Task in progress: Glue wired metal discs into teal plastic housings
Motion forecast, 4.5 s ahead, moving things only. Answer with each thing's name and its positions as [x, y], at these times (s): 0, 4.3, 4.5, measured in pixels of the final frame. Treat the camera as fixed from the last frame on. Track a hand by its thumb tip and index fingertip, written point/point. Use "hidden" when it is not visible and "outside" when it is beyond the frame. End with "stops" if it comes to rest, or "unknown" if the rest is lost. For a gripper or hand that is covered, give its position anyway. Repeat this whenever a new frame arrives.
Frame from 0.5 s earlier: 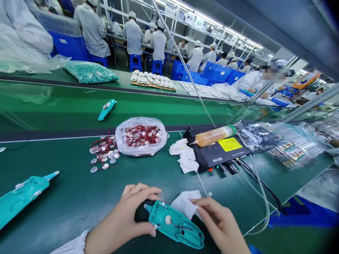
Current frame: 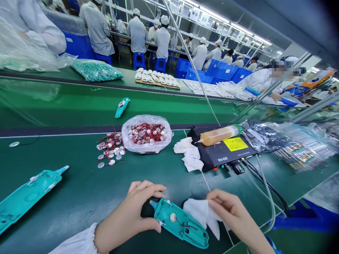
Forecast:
teal plastic housing with wired disc: [180, 223] [165, 111] [165, 111]
teal plastic housing: [28, 195] [168, 218] [171, 217]
amber glue syringe with green cap: [220, 135] [225, 139] [224, 142]
left hand: [163, 231]/[168, 192] [158, 192]/[165, 179] [162, 187]/[167, 179]
right hand: [207, 198]/[207, 209] [243, 126]/[235, 129] unknown

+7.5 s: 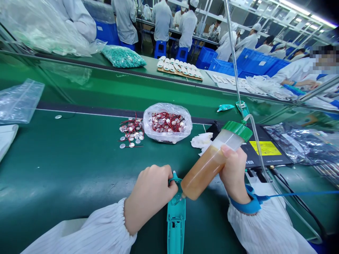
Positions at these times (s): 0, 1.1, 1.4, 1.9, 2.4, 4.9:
amber glue syringe with green cap: [215, 160] [226, 157] [226, 159] [227, 160] [229, 160] [241, 164]
right hand: [221, 145]/[219, 146] [234, 146]/[232, 149] [234, 148]/[231, 149] [231, 150]/[230, 152] [235, 152]/[232, 152] [255, 166]/[245, 154]

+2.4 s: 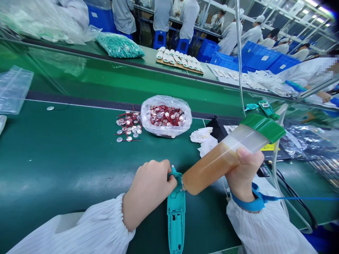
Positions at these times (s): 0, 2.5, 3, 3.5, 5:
amber glue syringe with green cap: [229, 155] [241, 158] [243, 159] [245, 160] [248, 162]
right hand: [235, 146]/[233, 147] [256, 160]/[247, 148] unknown

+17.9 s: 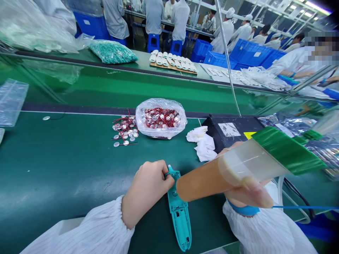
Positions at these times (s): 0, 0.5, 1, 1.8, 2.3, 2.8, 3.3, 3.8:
teal plastic housing: [179, 207] [179, 207] [178, 206] [165, 183] [171, 173] stops
amber glue syringe with green cap: hidden [246, 163] [262, 153] [238, 128] [235, 127] stops
left hand: [162, 178]/[164, 182] [162, 178]/[163, 181] [161, 177]/[162, 181] [151, 162]/[148, 166] [157, 157]/[150, 156] [163, 115]/[161, 120] [163, 116]/[161, 114] [162, 104]/[160, 111]

